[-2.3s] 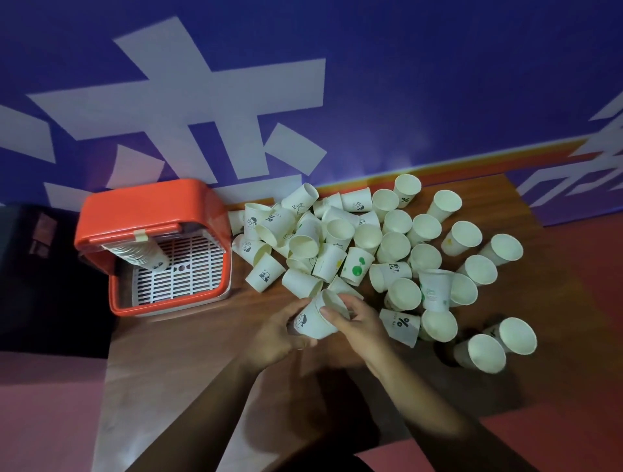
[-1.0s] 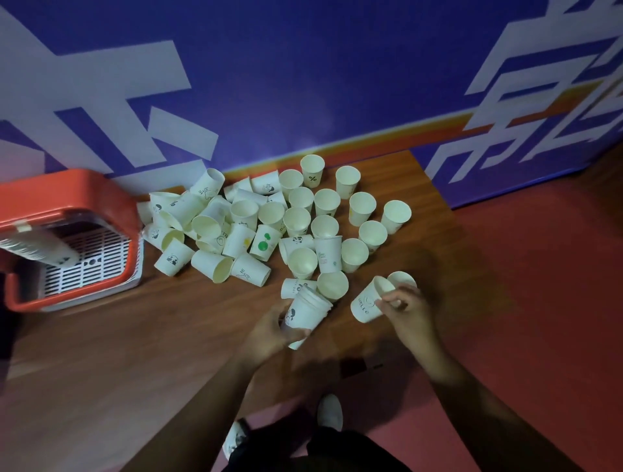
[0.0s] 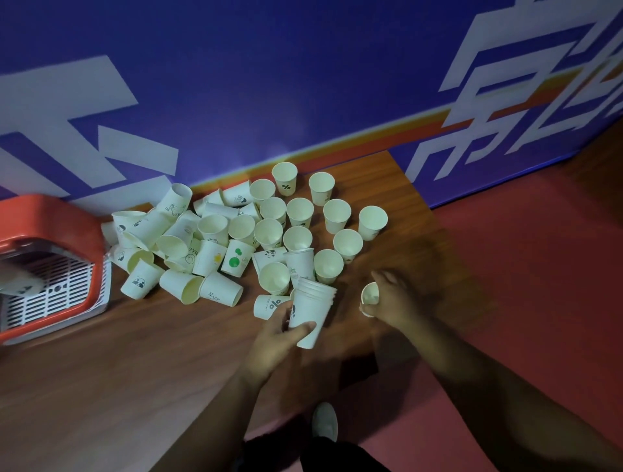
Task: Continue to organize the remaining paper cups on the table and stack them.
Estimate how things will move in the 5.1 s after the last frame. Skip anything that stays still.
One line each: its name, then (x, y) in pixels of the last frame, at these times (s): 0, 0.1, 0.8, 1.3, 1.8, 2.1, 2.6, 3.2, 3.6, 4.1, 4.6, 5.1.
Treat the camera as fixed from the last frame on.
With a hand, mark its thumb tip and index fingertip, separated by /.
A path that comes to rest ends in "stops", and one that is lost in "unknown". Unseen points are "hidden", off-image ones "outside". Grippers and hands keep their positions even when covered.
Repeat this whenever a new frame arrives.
stack of white paper cups: (311, 309) (310, 310) (311, 270) (301, 253) (313, 242) (325, 242) (308, 254) (261, 281) (232, 298) (215, 306) (231, 313) (211, 326)
white paper cup: (371, 297) (370, 297) (326, 254) hidden hidden hidden hidden hidden hidden hidden hidden hidden
white paper cup with dark print: (347, 244) (347, 244) (347, 244) (345, 245) (346, 212) (337, 227) hidden hidden hidden hidden hidden hidden
white paper cup with cartoon figure: (372, 222) (372, 222) (372, 222) (372, 222) (372, 222) (372, 222) (371, 223) (291, 247) (248, 278) hidden hidden hidden
white paper cup: (306, 302) (306, 302) (306, 302) (306, 302) (306, 302) (306, 302) (306, 302) (306, 302) (303, 300) (299, 298) (270, 288) hidden
left hand: (313, 324)/(308, 304) (313, 324)/(307, 305) (315, 295)/(307, 266) (308, 267)/(293, 250) (313, 267)/(302, 237) (324, 270)/(316, 242) (314, 272)/(299, 257) (265, 311)/(254, 276) (232, 329)/(225, 296) (212, 331)/(210, 302) (223, 341)/(224, 308) (206, 361)/(203, 327)
right hand: (359, 307)/(374, 270) (361, 309)/(372, 275) (315, 257)/(314, 239) (354, 256)/(349, 248) (356, 211)/(363, 214) (334, 231)/(339, 204) (377, 235)/(377, 229) (294, 237)/(302, 216) (231, 297)/(247, 262) (292, 313)/(303, 278) (267, 282)/(288, 268) (263, 328)/(292, 303)

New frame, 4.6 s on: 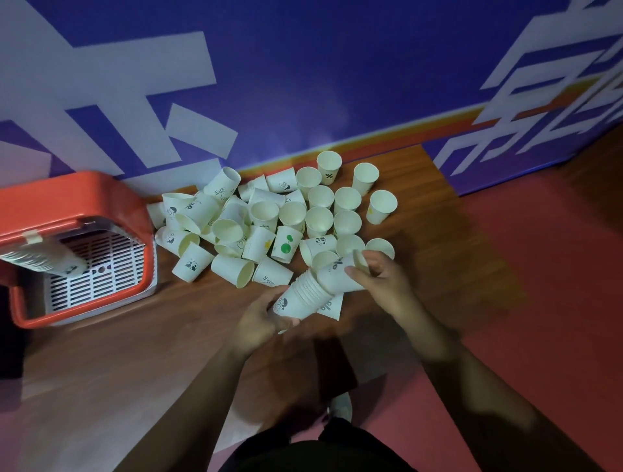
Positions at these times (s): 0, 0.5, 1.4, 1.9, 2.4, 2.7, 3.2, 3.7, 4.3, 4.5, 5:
stack of white paper cups: (302, 297) (284, 309) (283, 318) (262, 314) (256, 317) (275, 314) (234, 335) (223, 339) (243, 311) (227, 306) (134, 328)
paper cup with percent sign: (331, 307) (327, 302) (311, 297) hidden hidden hidden hidden hidden hidden hidden hidden
white paper cup with dark print: (325, 261) (325, 261) (325, 261) (323, 266) (300, 271) (289, 293) hidden hidden hidden hidden hidden
paper cup with line drawing: (273, 272) (273, 272) (273, 272) (273, 272) (273, 272) (273, 272) (273, 272) (261, 283) (255, 261) (223, 275) hidden
left hand: (297, 323)/(293, 292) (283, 342)/(276, 309) (278, 348)/(269, 311) (261, 343)/(251, 314) (255, 344)/(247, 316) (275, 345)/(267, 312) (247, 362)/(231, 337) (235, 362)/(217, 343) (250, 343)/(234, 314) (245, 334)/(224, 309) (142, 357)/(133, 331)
right hand: (346, 267)/(358, 255) (326, 312)/(347, 289) (296, 293)/(303, 267) (322, 281)/(324, 269) (307, 277)/(313, 278) (286, 300)/(287, 291) (279, 290)/(286, 270) (266, 295)/(268, 265) (256, 273)/(253, 232) (242, 282)/(229, 266) (221, 276)/(242, 277)

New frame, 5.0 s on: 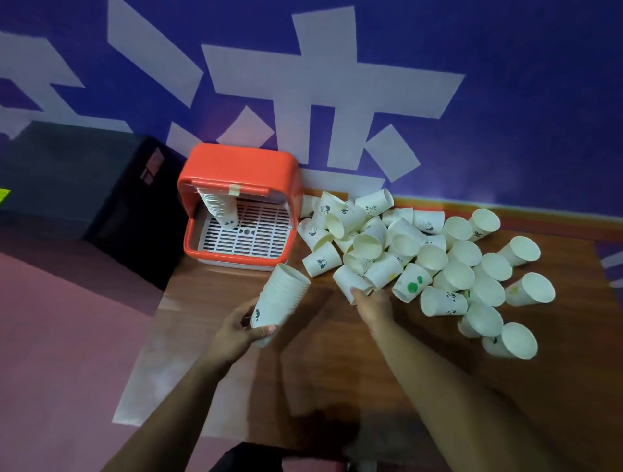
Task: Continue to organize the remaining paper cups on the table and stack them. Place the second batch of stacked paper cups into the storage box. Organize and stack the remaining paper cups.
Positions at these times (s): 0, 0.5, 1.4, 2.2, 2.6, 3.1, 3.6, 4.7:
stack of white paper cups: (278, 300) (254, 290) (245, 226) (265, 218) (268, 213) stops
white paper cup: (351, 282) (329, 273) (247, 219) hidden hidden hidden hidden hidden
paper cup with panda print: (321, 260) (321, 260) (321, 260) (321, 260) (321, 260) (321, 260) (323, 263) (398, 314)
left hand: (278, 329)/(272, 301) (242, 316)/(247, 290) (236, 252)/(237, 223) (251, 228)/(253, 214) (260, 216)/(259, 216) (266, 240)/(268, 234) (315, 249)/(321, 260) (383, 330)/(385, 306)
right hand: (351, 287)/(364, 295) (338, 280)/(344, 295) (234, 246)/(250, 215) (263, 235)/(271, 217) (265, 218)/(270, 214) (322, 247)/(323, 241) (330, 253)/(323, 257) (399, 331)/(410, 308)

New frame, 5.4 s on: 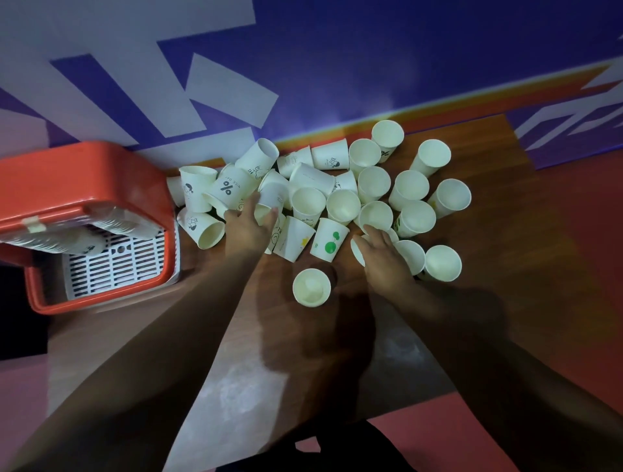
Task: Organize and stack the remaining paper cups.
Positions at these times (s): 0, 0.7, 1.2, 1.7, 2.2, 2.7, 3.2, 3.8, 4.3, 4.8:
white paper cup with faint print: (270, 202) (262, 238) (257, 259) (294, 286) (319, 307) hidden hidden hidden hidden hidden
white paper cup: (375, 217) (332, 247) (302, 291) hidden hidden hidden hidden hidden hidden hidden
white paper cup: (409, 257) (409, 257) (409, 257) (403, 256) (398, 265) (328, 296) hidden hidden hidden hidden
paper cup with black pattern: (364, 248) (364, 248) (364, 248) (364, 248) (364, 248) (364, 248) (364, 248) (361, 249) (336, 282) (306, 313)
paper cup with Daily lettering: (308, 204) (308, 204) (308, 204) (308, 204) (308, 204) (308, 204) (308, 204) (296, 236) (269, 249) (237, 276)
left hand: (275, 208)/(257, 194) (257, 249)/(239, 234) (251, 270)/(237, 251) (306, 305)/(292, 262) (328, 320)/(320, 282) (295, 238)/(285, 207) (296, 249)/(290, 218) (287, 255)/(286, 252) (265, 258)/(258, 263) (241, 295)/(211, 249)
right hand: (372, 262)/(358, 234) (347, 259)/(344, 251) (307, 313)/(303, 300) (392, 278)/(420, 246) (390, 282)/(420, 250) (317, 325)/(334, 283) (329, 292)/(353, 266) (356, 254)/(379, 257) (341, 302)/(364, 254) (293, 343)/(306, 289)

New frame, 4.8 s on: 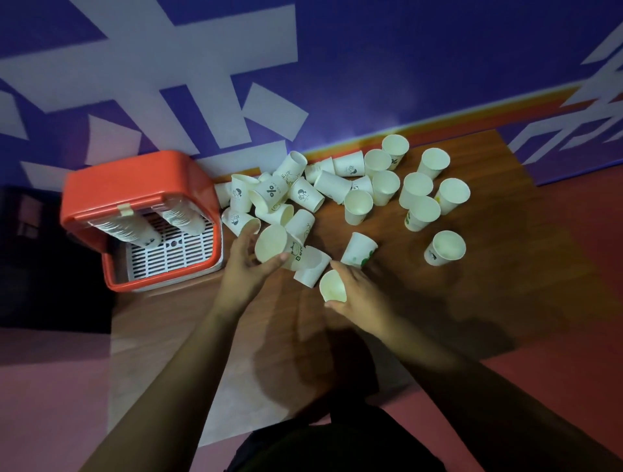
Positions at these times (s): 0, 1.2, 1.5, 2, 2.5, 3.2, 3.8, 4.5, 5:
paper cup with green dots: (359, 251) (378, 265) (374, 264) (363, 263) (343, 292) hidden hidden hidden hidden
paper cup with yellow mark: (311, 267) (315, 268) (302, 267) (298, 254) (318, 262) (359, 294) hidden hidden hidden
white paper cup with dark logo: (445, 248) (445, 248) (445, 248) (445, 248) (445, 248) (445, 248) (431, 245) (374, 272) hidden
left hand: (286, 255)/(262, 223) (323, 262)/(297, 252) (315, 271)/(289, 258) (307, 253)/(289, 232) (329, 275)/(311, 236) (372, 311)/(363, 276) (388, 293)/(374, 254) (314, 237)/(287, 221) (319, 225)/(305, 214)
right hand: (325, 304)/(334, 261) (381, 256)/(406, 251) (373, 252)/(395, 246) (358, 279)/(373, 240) (333, 317)/(349, 270) (432, 263)/(459, 245) (423, 248)/(448, 230) (371, 285)/(378, 244) (387, 255)/(400, 238)

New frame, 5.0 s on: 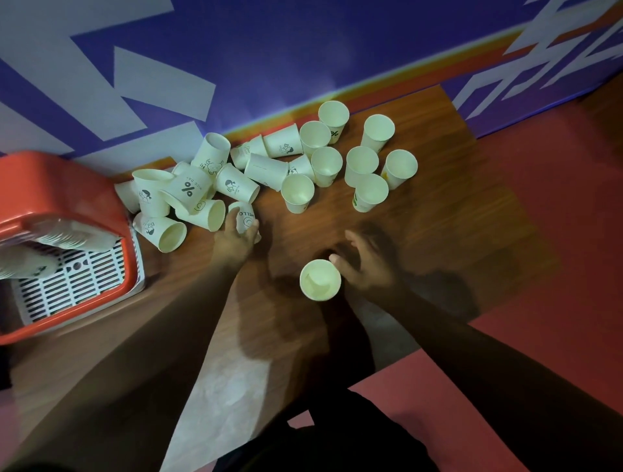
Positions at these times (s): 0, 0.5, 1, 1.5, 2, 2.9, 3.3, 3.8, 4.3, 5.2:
paper cup with panda print: (319, 280) (319, 280) (319, 280) (319, 280) (319, 280) (319, 280) (319, 280) (327, 278) (322, 312) (317, 281)
paper cup with faint lettering: (244, 220) (254, 229) (320, 279) hidden hidden hidden hidden hidden hidden hidden
paper cup with green print: (370, 193) (368, 192) (365, 200) (336, 236) (315, 276) hidden hidden hidden hidden hidden
paper cup with Daily lettering: (297, 193) (297, 193) (297, 193) (297, 193) (296, 192) (318, 240) (321, 274) hidden hidden hidden
white paper cup with cartoon figure: (361, 164) (361, 164) (361, 164) (361, 164) (361, 164) (358, 165) (353, 185) (343, 219) (342, 242) hidden
left hand: (255, 223)/(237, 210) (262, 237)/(236, 232) (333, 300)/(328, 260) (278, 237)/(267, 231) (306, 207)/(280, 189) (323, 254)/(316, 240) (335, 295)/(318, 243) (334, 304)/(329, 250) (338, 278)/(332, 256) (322, 235)/(318, 237)
right hand: (331, 256)/(346, 230) (364, 213)/(373, 193) (375, 216)/(379, 208) (341, 249)/(344, 219) (312, 300)/(314, 251) (364, 185)/(368, 168) (362, 189)/(364, 180) (355, 224)/(367, 227) (345, 234)/(350, 198) (398, 188)/(400, 176)

